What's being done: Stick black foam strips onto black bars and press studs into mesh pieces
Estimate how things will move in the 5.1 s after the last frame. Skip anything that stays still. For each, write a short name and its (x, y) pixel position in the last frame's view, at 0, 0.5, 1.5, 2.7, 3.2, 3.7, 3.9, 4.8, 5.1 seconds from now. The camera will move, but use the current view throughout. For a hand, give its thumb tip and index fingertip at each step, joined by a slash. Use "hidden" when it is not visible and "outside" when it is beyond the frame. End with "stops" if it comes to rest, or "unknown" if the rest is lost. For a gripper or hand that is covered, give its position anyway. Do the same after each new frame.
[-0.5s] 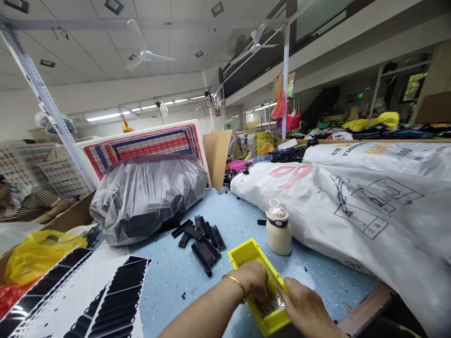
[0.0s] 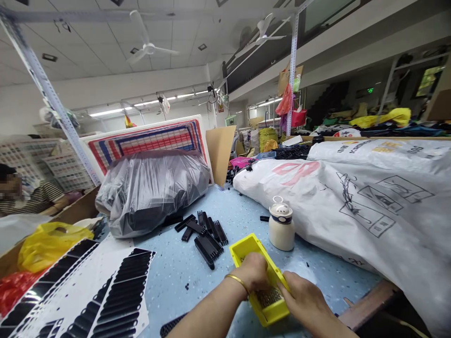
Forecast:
pinch of small silver studs: hidden (258, 264) (241, 261) (180, 333) stops
left hand: (268, 289)/(266, 279) (263, 253)/(263, 256) (246, 266)/(243, 261) (167, 323)/(176, 323) (168, 323)/(173, 334) outside/(171, 322) outside/(173, 325) stops
right hand: (280, 281)/(283, 290) (283, 283)/(287, 293) (287, 274)/(288, 268) (195, 310)/(192, 315) (200, 308)/(196, 312) (211, 313)/(196, 306) (213, 313)/(197, 304) (218, 316)/(204, 318) (220, 310)/(200, 312)

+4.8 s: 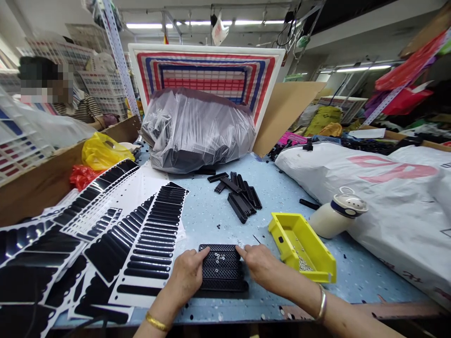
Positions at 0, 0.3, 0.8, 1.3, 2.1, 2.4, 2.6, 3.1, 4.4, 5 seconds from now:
left hand: (196, 259)/(209, 248) (196, 259)/(209, 248) (196, 259)/(209, 248) (197, 259)/(209, 248) (188, 261)/(203, 246) (193, 258)/(205, 246) (190, 260)/(204, 246) (178, 253)/(200, 247) (192, 264)/(210, 253) (193, 267)/(210, 253)
right hand: (255, 259)/(236, 254) (256, 256)/(233, 249) (261, 269)/(235, 248) (256, 260)/(233, 248) (254, 262)/(232, 246) (254, 263)/(232, 246) (254, 262)/(233, 246) (254, 262)/(233, 246) (249, 272)/(227, 255) (260, 277)/(236, 257)

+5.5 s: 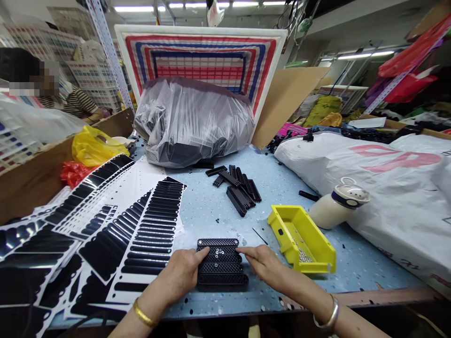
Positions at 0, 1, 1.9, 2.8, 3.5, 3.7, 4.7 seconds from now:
left hand: (193, 261)/(209, 248) (176, 263)/(199, 250) (205, 261)/(217, 254) (198, 268)/(215, 258) (196, 268)/(214, 257) (196, 268)/(214, 257) (179, 281)/(204, 259)
right hand: (246, 255)/(233, 250) (254, 270)/(233, 248) (233, 261)/(219, 253) (253, 280)/(226, 258) (259, 281)/(234, 260) (259, 284)/(233, 260) (262, 281)/(237, 259)

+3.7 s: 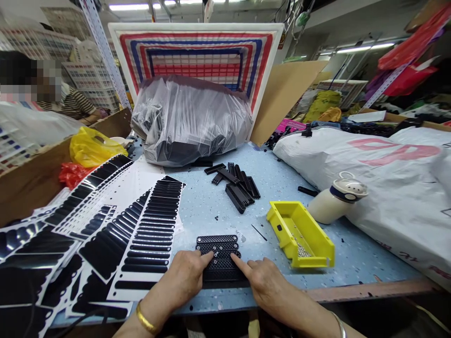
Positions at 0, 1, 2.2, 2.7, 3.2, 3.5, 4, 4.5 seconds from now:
left hand: (195, 265)/(213, 254) (178, 278)/(204, 256) (174, 284)/(197, 255) (174, 287)/(197, 254) (175, 281)/(197, 254) (178, 271)/(198, 252) (177, 277)/(198, 255) (209, 264)/(210, 269)
right hand: (258, 280)/(232, 257) (261, 276)/(236, 255) (261, 276)/(235, 254) (259, 274)/(234, 254) (259, 274)/(235, 254) (260, 274)/(235, 254) (258, 273)/(235, 254) (228, 252)/(222, 251)

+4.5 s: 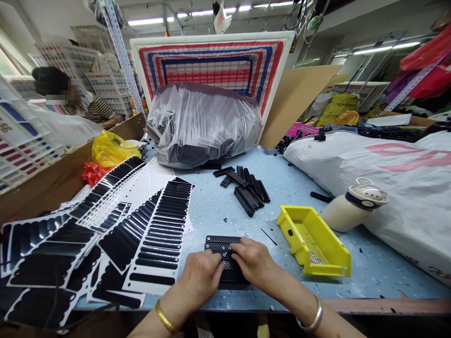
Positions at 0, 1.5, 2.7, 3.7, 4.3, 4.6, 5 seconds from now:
left hand: (218, 264)/(219, 269) (206, 277)/(218, 267) stops
right hand: (237, 253)/(231, 252) (258, 277)/(238, 264) (271, 293)/(242, 266) (264, 282)/(246, 267) (269, 282)/(249, 266) (272, 284)/(248, 268) (276, 297)/(247, 266)

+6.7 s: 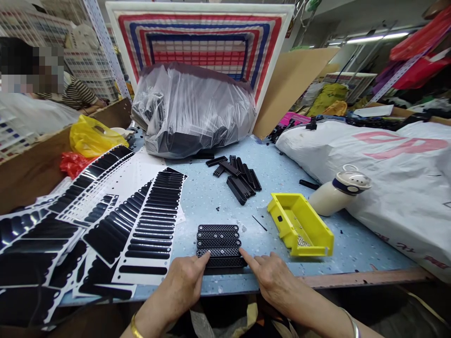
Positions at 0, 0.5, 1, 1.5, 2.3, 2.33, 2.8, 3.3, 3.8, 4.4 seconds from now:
left hand: (198, 266)/(211, 253) (198, 266)/(211, 252) (198, 266)/(211, 253) (198, 266)/(212, 254) (199, 263)/(209, 249) (200, 263)/(209, 249) (191, 269)/(200, 251) (189, 271)/(201, 251) (208, 249)/(215, 245) (213, 251)/(213, 262)
right hand: (266, 277)/(240, 250) (267, 276)/(240, 251) (267, 278)/(240, 251) (265, 278)/(239, 252) (267, 279)/(239, 252) (267, 279)/(239, 252) (266, 279)/(239, 252) (268, 279)/(239, 252) (231, 252)/(225, 253) (241, 258)/(237, 268)

